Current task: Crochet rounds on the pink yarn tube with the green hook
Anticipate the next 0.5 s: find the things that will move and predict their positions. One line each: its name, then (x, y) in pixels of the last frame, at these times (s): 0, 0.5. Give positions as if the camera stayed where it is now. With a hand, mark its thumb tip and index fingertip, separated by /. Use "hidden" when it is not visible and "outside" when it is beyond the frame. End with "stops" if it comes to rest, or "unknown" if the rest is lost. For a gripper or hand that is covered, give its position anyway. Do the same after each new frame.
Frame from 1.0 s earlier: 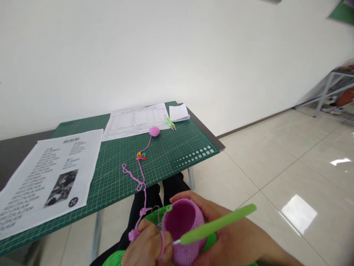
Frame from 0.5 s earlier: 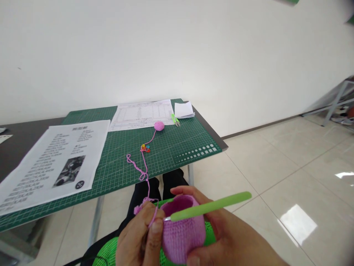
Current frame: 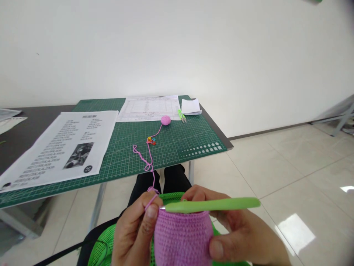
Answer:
left hand: (154, 205)/(160, 199) (160, 197)/(161, 224)
right hand: outside/(190, 222) (200, 228)/(185, 217)

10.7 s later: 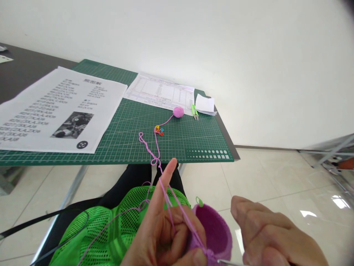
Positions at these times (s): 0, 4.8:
pink crocheted tube: (211, 234) (193, 219)
right hand: (265, 251)/outside (194, 219)/(203, 242)

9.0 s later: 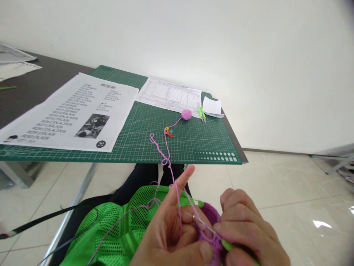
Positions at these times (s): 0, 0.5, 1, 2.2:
pink crocheted tube: (210, 235) (223, 248) (227, 249) (217, 239)
green crochet hook: (227, 245) (250, 263) (261, 264) (231, 239)
left hand: (215, 238)/(190, 172) outside/(206, 179) (226, 261)/(207, 179) (220, 248)/(203, 181)
right hand: (227, 258)/(215, 243) (270, 246)/outside (275, 251)/outside (245, 227)/(231, 245)

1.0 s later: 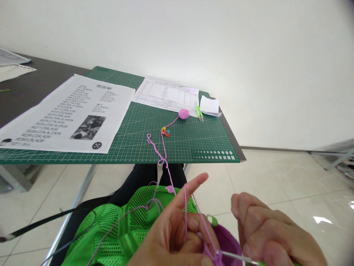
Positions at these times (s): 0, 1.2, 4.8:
pink crocheted tube: (222, 248) (213, 238) (211, 233)
green crochet hook: (254, 262) (226, 237) (241, 221)
pink yarn strand: (170, 177) (169, 177) (154, 178)
left hand: (220, 259)/(203, 178) (215, 246)/(199, 181) (156, 197)/(172, 186)
right hand: (267, 248)/outside (239, 225)/(226, 243) (209, 207)/(206, 234)

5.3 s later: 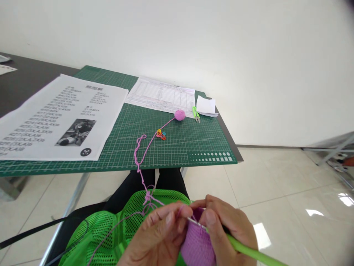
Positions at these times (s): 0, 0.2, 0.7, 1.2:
pink crocheted tube: (197, 241) (197, 239) (191, 236) (190, 224)
green crochet hook: (237, 245) (232, 244) (220, 245) (219, 245)
right hand: (205, 209)/(200, 233) (207, 209)/(197, 227) (199, 215)/(193, 225) (211, 227)/(193, 225)

